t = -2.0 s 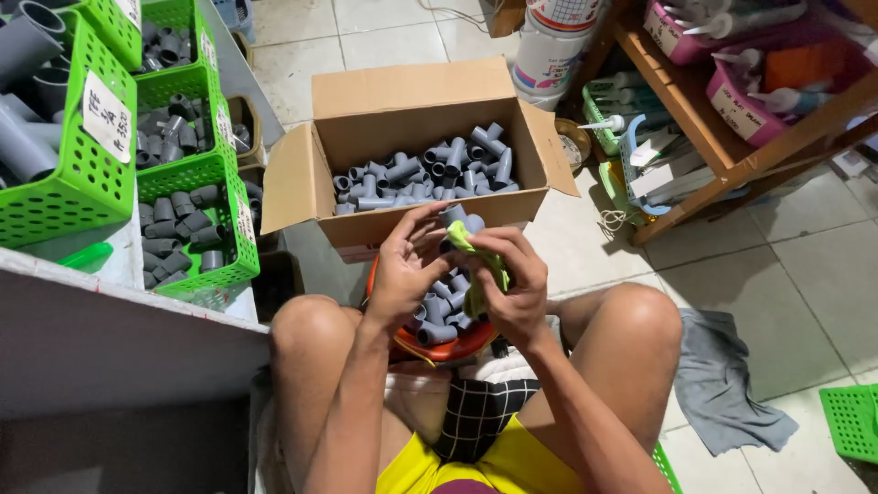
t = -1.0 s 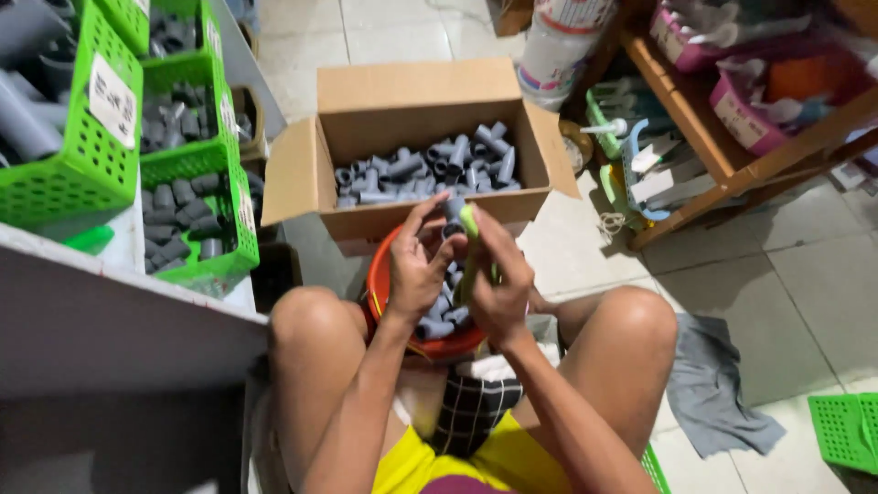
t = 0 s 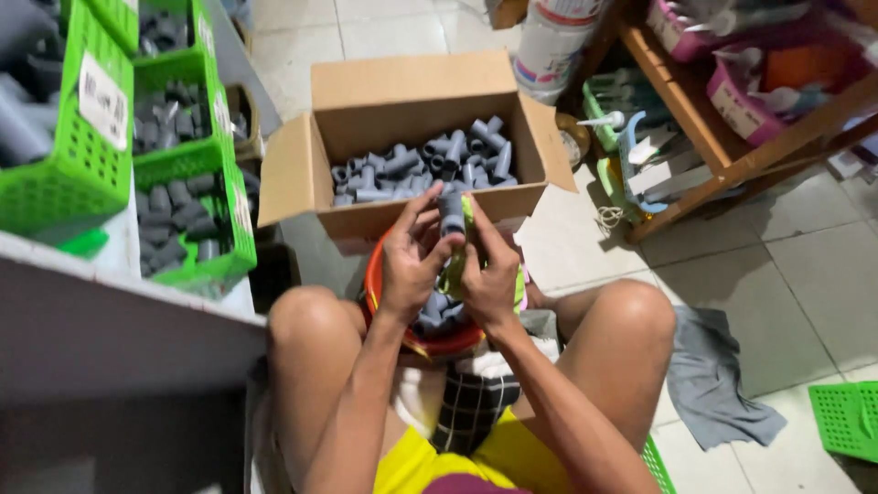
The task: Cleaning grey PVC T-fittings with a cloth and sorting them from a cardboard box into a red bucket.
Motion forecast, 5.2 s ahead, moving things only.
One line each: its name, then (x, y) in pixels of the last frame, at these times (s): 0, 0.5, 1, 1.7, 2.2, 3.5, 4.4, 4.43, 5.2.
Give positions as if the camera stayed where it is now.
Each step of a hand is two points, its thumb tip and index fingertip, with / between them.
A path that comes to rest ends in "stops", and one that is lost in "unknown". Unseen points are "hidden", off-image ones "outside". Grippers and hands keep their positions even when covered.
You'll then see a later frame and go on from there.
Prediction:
lime green cloth: (464, 263) (465, 248) (477, 268) (482, 276) (475, 270) (473, 271) (497, 278) (497, 279) (490, 285)
grey PVC T-fitting: (451, 215) (453, 225) (436, 211) (457, 219) (430, 206) (438, 222) (425, 217) (422, 225) (419, 254)
left hand: (465, 238)/(440, 186) (461, 231)/(454, 203) (446, 224)/(436, 191) (466, 236)/(453, 195) (444, 219)/(423, 184) (453, 234)/(446, 195) (416, 227)/(422, 196) (419, 237)/(423, 207) (405, 264)/(410, 238)
right hand: (471, 240)/(467, 196) (475, 237)/(463, 197) (451, 249)/(443, 205) (468, 231)/(460, 196) (453, 249)/(447, 203) (471, 267)/(446, 209) (447, 258)/(416, 213) (447, 257)/(414, 216) (432, 281)/(397, 250)

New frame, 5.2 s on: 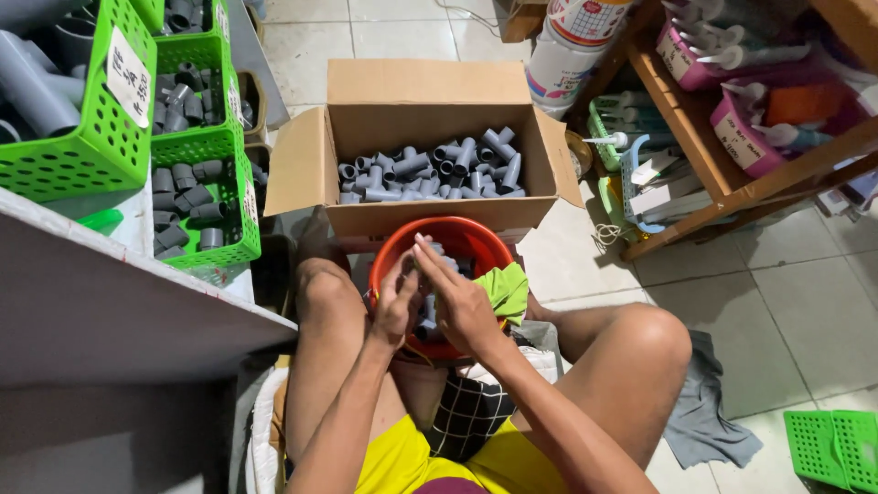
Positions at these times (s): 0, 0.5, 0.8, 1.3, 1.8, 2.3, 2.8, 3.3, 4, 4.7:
lime green cloth: (503, 291) (502, 284) (475, 279) (577, 245) (633, 254) (610, 262) (528, 269) (529, 279) (533, 282) (539, 286)
grey PVC T-fitting: (429, 255) (416, 253) (426, 259) (407, 244) (417, 221) hidden hidden hidden hidden hidden
left hand: (416, 264)/(421, 239) (395, 261)/(410, 233) (415, 271)/(419, 235) (411, 258)/(395, 224) (435, 231)/(417, 197) (411, 207)/(396, 181) (431, 304)/(418, 291) (432, 261)/(422, 258) (442, 286)/(432, 262) (429, 290)/(429, 265)
right hand: (444, 283)/(413, 250) (450, 266)/(437, 228) (452, 261)/(447, 242) (630, 212)/(633, 197) (681, 237)/(692, 223) (663, 230)/(668, 221) (531, 265)/(520, 244) (458, 261)/(452, 249) (462, 269)/(454, 257) (465, 274)/(457, 260)

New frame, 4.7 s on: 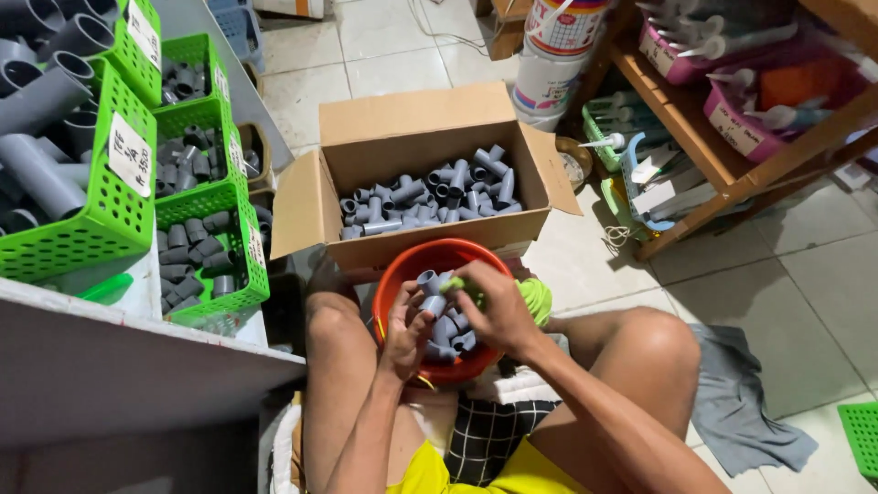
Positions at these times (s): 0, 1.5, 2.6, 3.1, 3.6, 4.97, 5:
lime green cloth: (531, 299) (515, 308) stops
left hand: (426, 313)/(427, 289) (441, 312)/(438, 287) (423, 301)/(417, 274) (436, 304)/(430, 274) (423, 294)/(419, 269) (445, 310)/(430, 266) (445, 310)/(431, 265)
right hand: (457, 295)/(448, 281) (445, 305)/(442, 297) (435, 308)/(431, 306) (443, 293)/(434, 291) (436, 290)/(433, 288) (440, 289)/(429, 286) (442, 285)/(430, 283)

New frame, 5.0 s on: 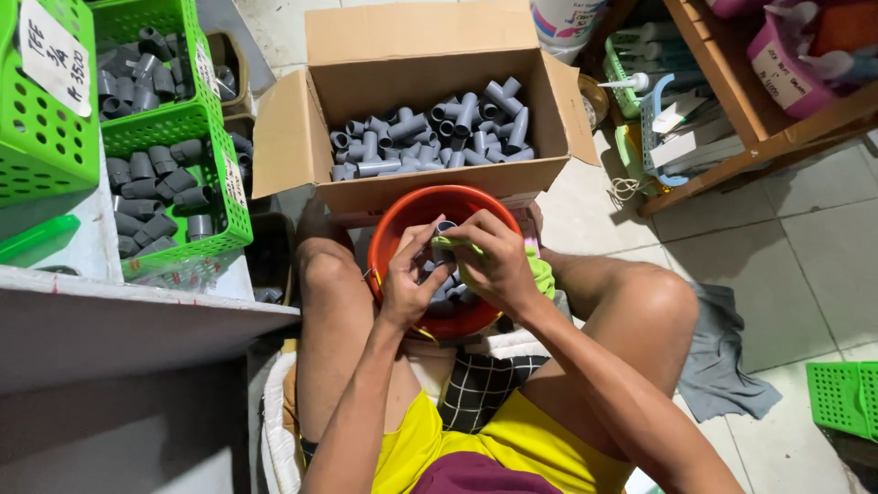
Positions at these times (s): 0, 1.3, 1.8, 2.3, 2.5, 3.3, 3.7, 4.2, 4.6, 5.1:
lime green cloth: (538, 272) (538, 276) (530, 273) (535, 276) (531, 275) (534, 278) (534, 280) (477, 264) stops
grey PVC T-fitting: (443, 237) (455, 253) (436, 238) (434, 232) (438, 239) (432, 234) (430, 229) (439, 242) (440, 241) (419, 231)
left hand: (457, 267)/(443, 217) (464, 277)/(449, 229) (442, 256)/(427, 213) (439, 252)/(422, 209) (440, 260)/(425, 213) (435, 257)/(422, 213) (429, 252)/(411, 205) (439, 266)/(425, 217) (434, 263)/(422, 217) (415, 249)/(401, 214)
right hand: (457, 241)/(444, 238) (470, 246)/(446, 214) (462, 255)/(445, 200) (458, 246)/(459, 198) (459, 238)/(461, 199) (446, 249)/(455, 228) (440, 264)/(432, 253) (469, 231)/(465, 219) stops

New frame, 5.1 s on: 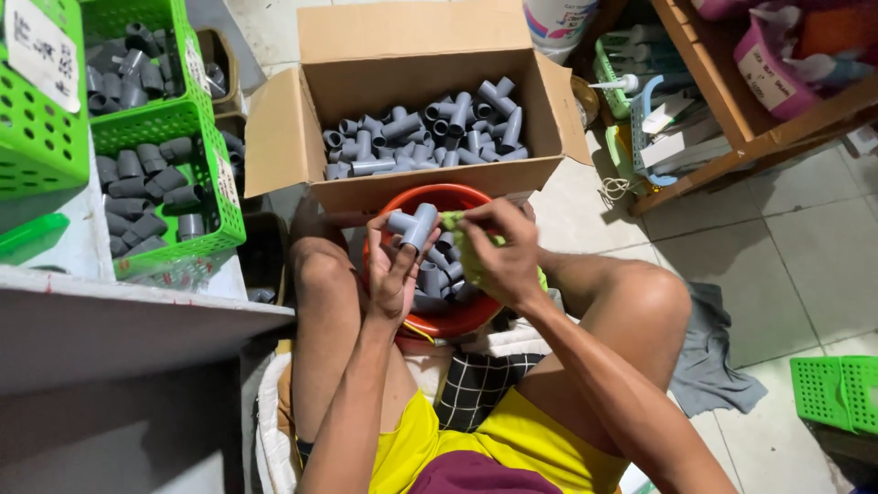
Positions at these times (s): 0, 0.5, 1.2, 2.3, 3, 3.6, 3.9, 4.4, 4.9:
lime green cloth: (475, 258) (483, 271) (476, 275) (478, 276) (480, 280) (465, 289) (467, 291) (484, 291) (491, 287)
grey PVC T-fitting: (414, 228) (433, 242) (425, 237) (432, 240) (431, 240) (426, 234) (423, 236) (440, 247) (459, 268)
left hand: (411, 246)/(396, 212) (424, 260)/(419, 223) (424, 253)/(410, 222) (438, 258)/(418, 217) (434, 258)/(414, 225) (419, 253)/(403, 230) (451, 264)/(429, 237) (462, 280)/(433, 208) (479, 295)/(464, 233)
right hand: (464, 224)/(462, 214) (463, 218)/(465, 210) (463, 228)/(459, 218) (461, 224)/(461, 215) (462, 224)/(462, 214) (445, 243)/(443, 234) (443, 250)/(442, 242) (451, 240)/(447, 233) (460, 229)/(453, 223)

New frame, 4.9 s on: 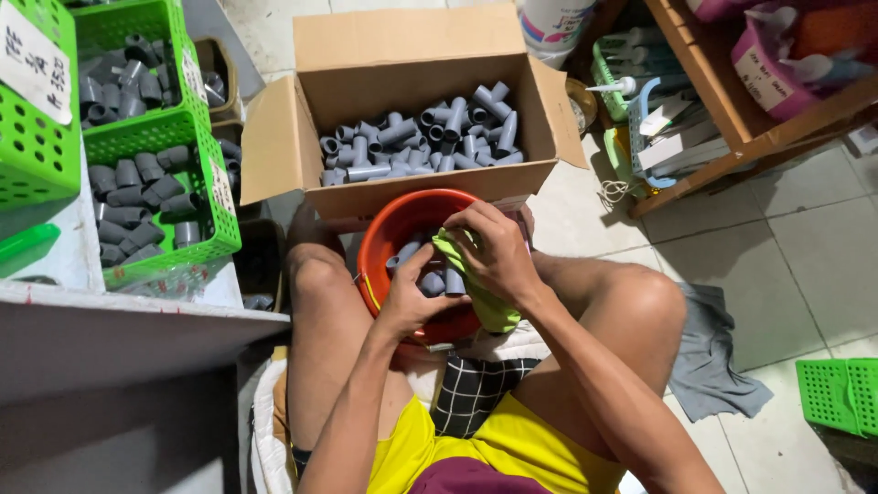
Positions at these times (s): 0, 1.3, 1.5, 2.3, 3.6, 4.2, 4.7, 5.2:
lime green cloth: (481, 291) (481, 294) (477, 288) (475, 288) (468, 286) (452, 274) (469, 284) (470, 289)
grey PVC T-fitting: (451, 272) (433, 246) (438, 262) (439, 264) (424, 256) (418, 239) (433, 253) (438, 252)
left hand: (471, 299)/(455, 237) (454, 280)/(429, 218) (456, 295)/(433, 221) (458, 289)/(431, 228) (440, 266)/(424, 218) (423, 256)/(411, 218) (445, 271)/(434, 234) (447, 271)/(437, 239)
right hand: (450, 234)/(443, 227) (442, 250)/(438, 246) (444, 235)/(439, 233) (445, 228)/(441, 230) (445, 238)/(443, 237) (437, 255)/(435, 250) (449, 237)/(444, 226) (451, 242)/(445, 232)

